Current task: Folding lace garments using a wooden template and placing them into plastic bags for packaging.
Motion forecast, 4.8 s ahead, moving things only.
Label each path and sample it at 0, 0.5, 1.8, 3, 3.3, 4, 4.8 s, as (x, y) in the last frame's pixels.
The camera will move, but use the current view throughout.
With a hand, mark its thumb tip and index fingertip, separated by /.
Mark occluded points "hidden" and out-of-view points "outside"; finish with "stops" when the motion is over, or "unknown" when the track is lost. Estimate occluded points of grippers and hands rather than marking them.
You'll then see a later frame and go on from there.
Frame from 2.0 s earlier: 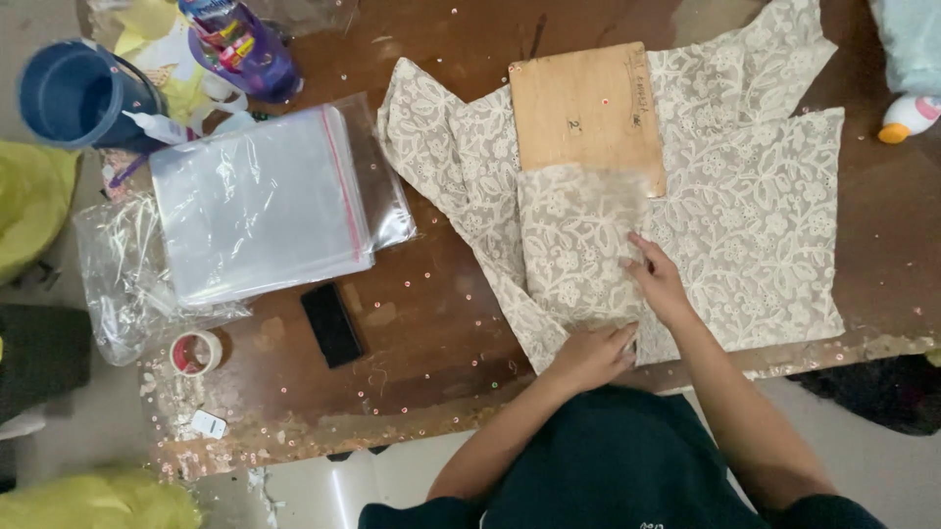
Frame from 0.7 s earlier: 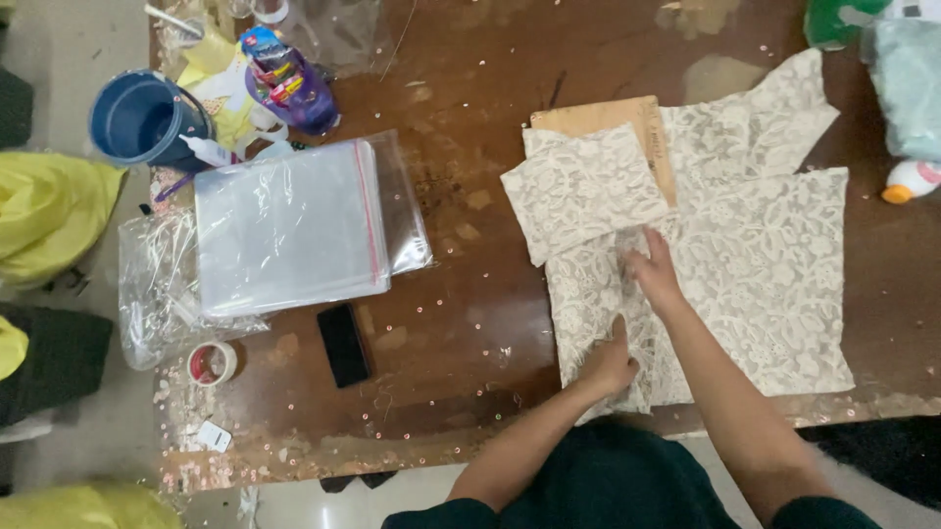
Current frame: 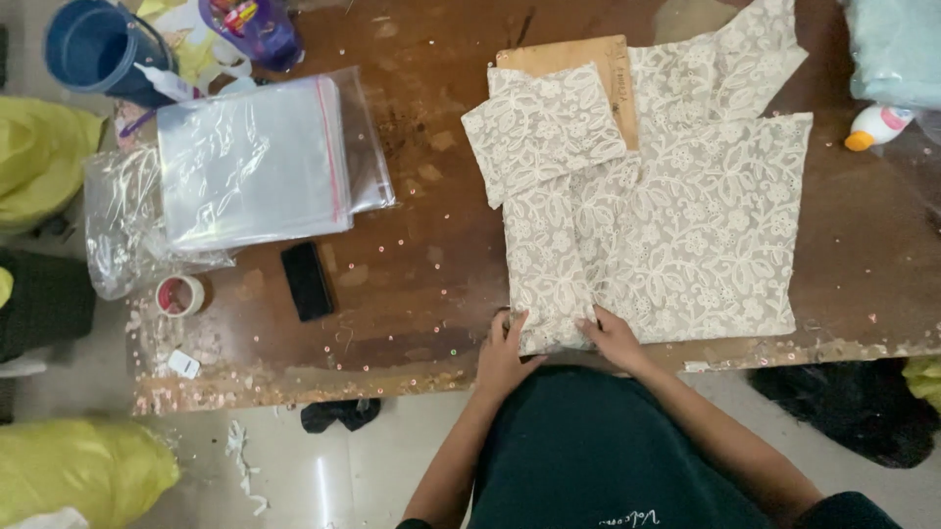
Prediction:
cream lace garment: (640, 213) (649, 201) (662, 216) (658, 201) (630, 194) (632, 193) (582, 189)
left hand: (543, 359)/(526, 311) (528, 354)/(533, 332) (582, 331)/(582, 299) (572, 330)/(580, 310) (542, 316)/(550, 302) (630, 278)/(629, 246) (560, 334)/(548, 348)
right hand: (573, 320)/(575, 312) (595, 314)/(596, 310) (779, 242)/(811, 231) (748, 215)/(778, 182) (549, 252)/(563, 197) (644, 210)/(647, 194) (522, 215)/(520, 174)

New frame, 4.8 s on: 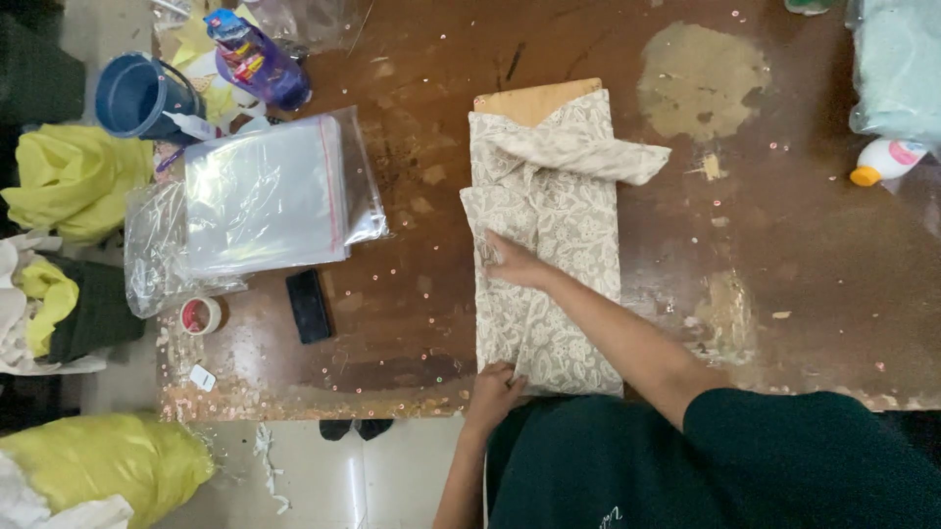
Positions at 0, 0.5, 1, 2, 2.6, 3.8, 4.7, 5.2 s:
cream lace garment: (548, 242) (551, 257) (542, 264) (538, 258) (516, 236) (533, 212) (527, 251) (540, 256)
left hand: (525, 379)/(513, 391) (550, 395)/(548, 390) (523, 319)/(521, 296) (345, 302)/(340, 294) (351, 278)/(343, 267) (465, 241)/(443, 233) (538, 320)/(532, 288) (520, 373)/(532, 354)
right hand: (482, 271)/(486, 228) (573, 345)/(577, 315) (533, 369)/(535, 339) (533, 361)/(535, 330) (520, 245)/(530, 209) (505, 255)/(510, 249) (489, 270)/(489, 254) (564, 343)/(550, 329)

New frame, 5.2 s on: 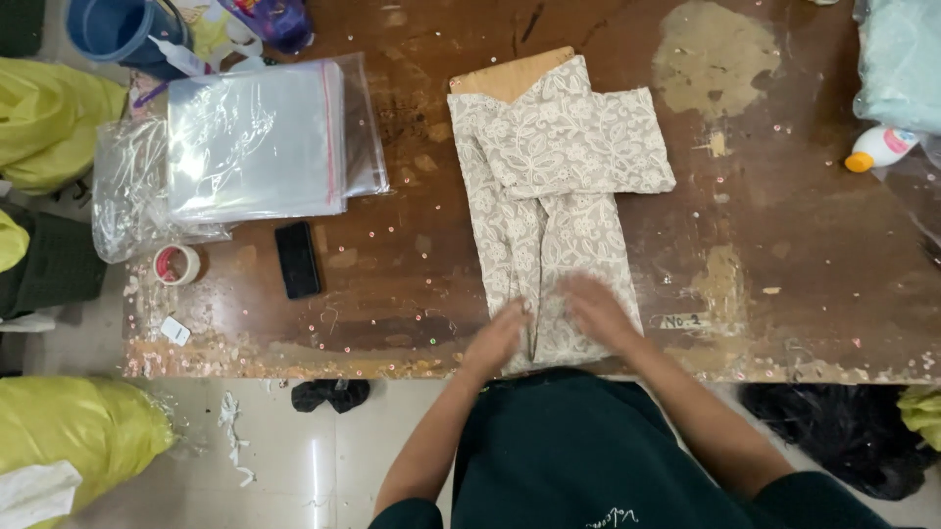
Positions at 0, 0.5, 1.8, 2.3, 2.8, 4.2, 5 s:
cream lace garment: (547, 213) (551, 219) (541, 115) (556, 186) (534, 254) (527, 248) (574, 220)
wooden template board: (510, 78) (510, 78) (535, 47) (562, 221) (568, 337) (530, 343) (752, 346)
left hand: (518, 331)/(532, 312) (488, 316)/(503, 284) (479, 127)/(454, 131) (453, 222)/(446, 212) (482, 291)/(459, 286) (480, 295)/(465, 285) (533, 280)/(516, 268)
right hand: (568, 299)/(555, 284) (640, 244)/(624, 204) (578, 116)/(601, 133) (587, 186)/(592, 156) (572, 250)/(563, 225) (557, 325)/(556, 323) (809, 417)/(807, 419)

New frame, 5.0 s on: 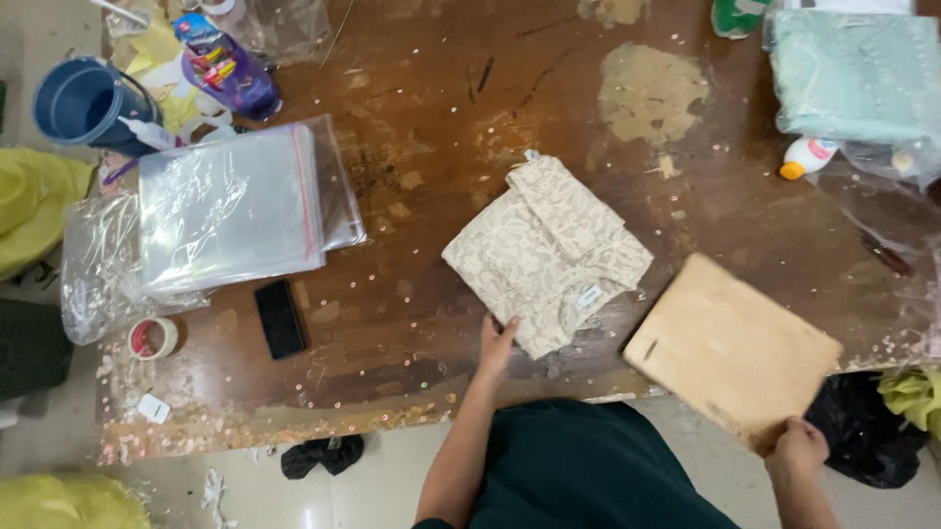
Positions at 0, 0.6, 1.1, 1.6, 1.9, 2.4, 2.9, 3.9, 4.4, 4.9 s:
cream lace garment: (547, 254) (523, 299) (526, 300) (481, 285) (469, 269) (474, 256) (479, 258) (599, 330) (610, 346) (586, 349)
wooden template board: (732, 353) (675, 187) stops
clear plastic bag: hidden hidden hidden hidden hidden hidden hidden (436, 307) (441, 278) (492, 273)
left hand: (515, 316)/(498, 306) (482, 333)/(461, 332) (494, 328)/(477, 311) (441, 318)/(443, 311) (283, 302)/(238, 297) (279, 285)/(231, 271) (334, 203)/(332, 210) (507, 363)/(501, 344) (509, 302)/(523, 284) (564, 350)/(579, 334)
right hand: (796, 416)/(794, 418) (548, 270)/(566, 257) (538, 287)/(564, 254) (462, 288)/(481, 259) (452, 279)/(473, 248) (459, 274)/(482, 242) (466, 279)/(485, 243) (583, 337)/(614, 316) (610, 362)/(617, 335) (572, 357)/(580, 340)

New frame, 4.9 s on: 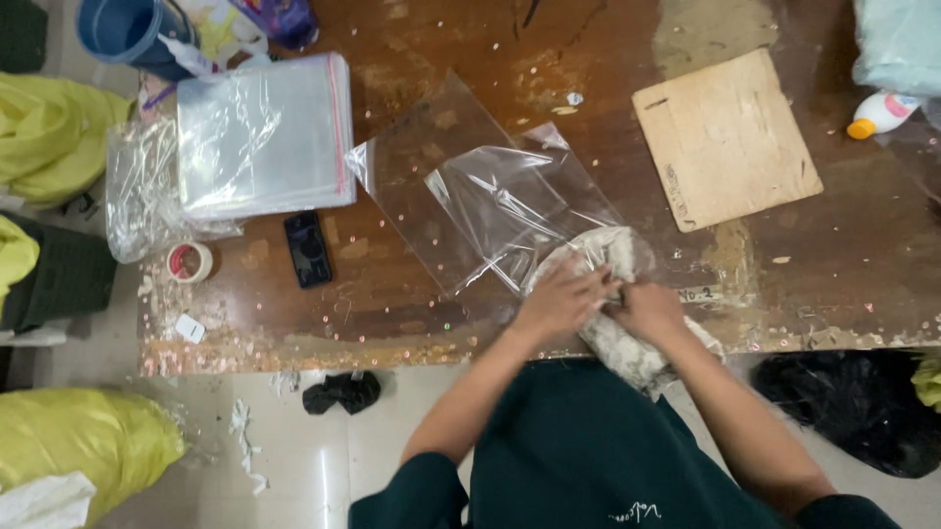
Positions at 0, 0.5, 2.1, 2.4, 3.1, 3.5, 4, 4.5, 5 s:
cream lace garment: (617, 301) (586, 271) (574, 254) (576, 274) (561, 260) (549, 253) (602, 224) (585, 203) (583, 214)
clear plastic bag: (529, 213) (550, 195) (570, 251) (573, 268) (562, 257) (550, 253) (602, 226) (585, 209) (583, 218)
left hand: (598, 295)/(614, 282) (648, 326)/(660, 306) (569, 225)/(557, 208) (572, 239)/(561, 214) (564, 319)/(527, 285) (547, 311)/(514, 296) (626, 305)/(603, 258) (524, 301)/(543, 269) (584, 319)/(587, 273)
right hand: (602, 308)/(611, 293) (597, 279)/(605, 254) (565, 260)/(586, 217) (539, 350)/(530, 318) (564, 310)/(603, 266) (586, 306)/(625, 263) (608, 305)/(586, 305) (623, 286)/(649, 262) (593, 286)/(603, 257)

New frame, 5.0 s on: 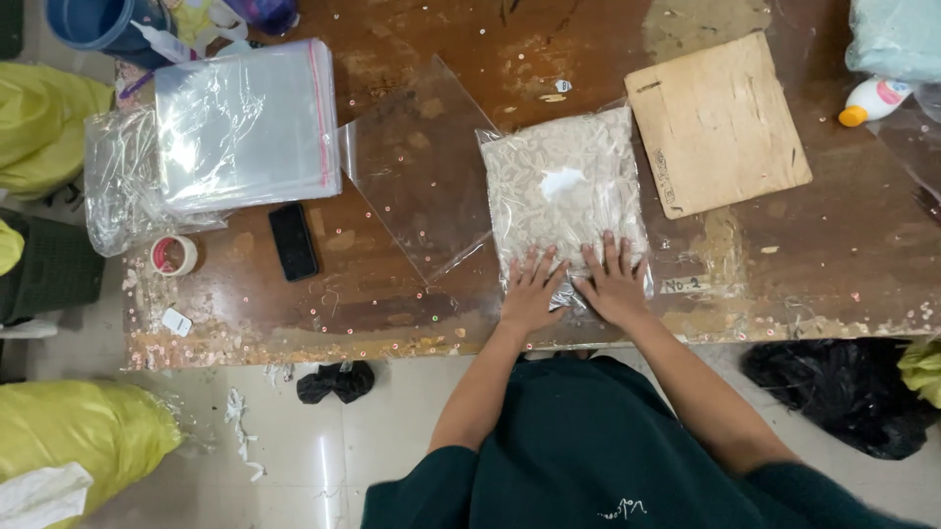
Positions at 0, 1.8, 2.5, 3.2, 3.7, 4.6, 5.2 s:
cream lace garment: (565, 201) (558, 204) (562, 212) (599, 189) (659, 208) hidden hidden
clear plastic bag: (565, 206) (560, 215) (562, 214) (599, 189) (662, 209) hidden hidden
clear plastic bag: (426, 169) (426, 169) (426, 169) (426, 169) (437, 156) (356, 47) (375, 99)
left hand: (566, 308)/(569, 262) (486, 299)/(492, 275) (495, 277)/(492, 281) (562, 266)/(575, 267) (421, 233)/(398, 235) (398, 129)/(375, 111) (487, 283)/(484, 255)
right hand: (573, 275)/(585, 245) (718, 299)/(716, 292) (638, 262)/(644, 270) (594, 280)/(621, 242) (649, 264)/(647, 259) outside (527, 304)/(529, 294)

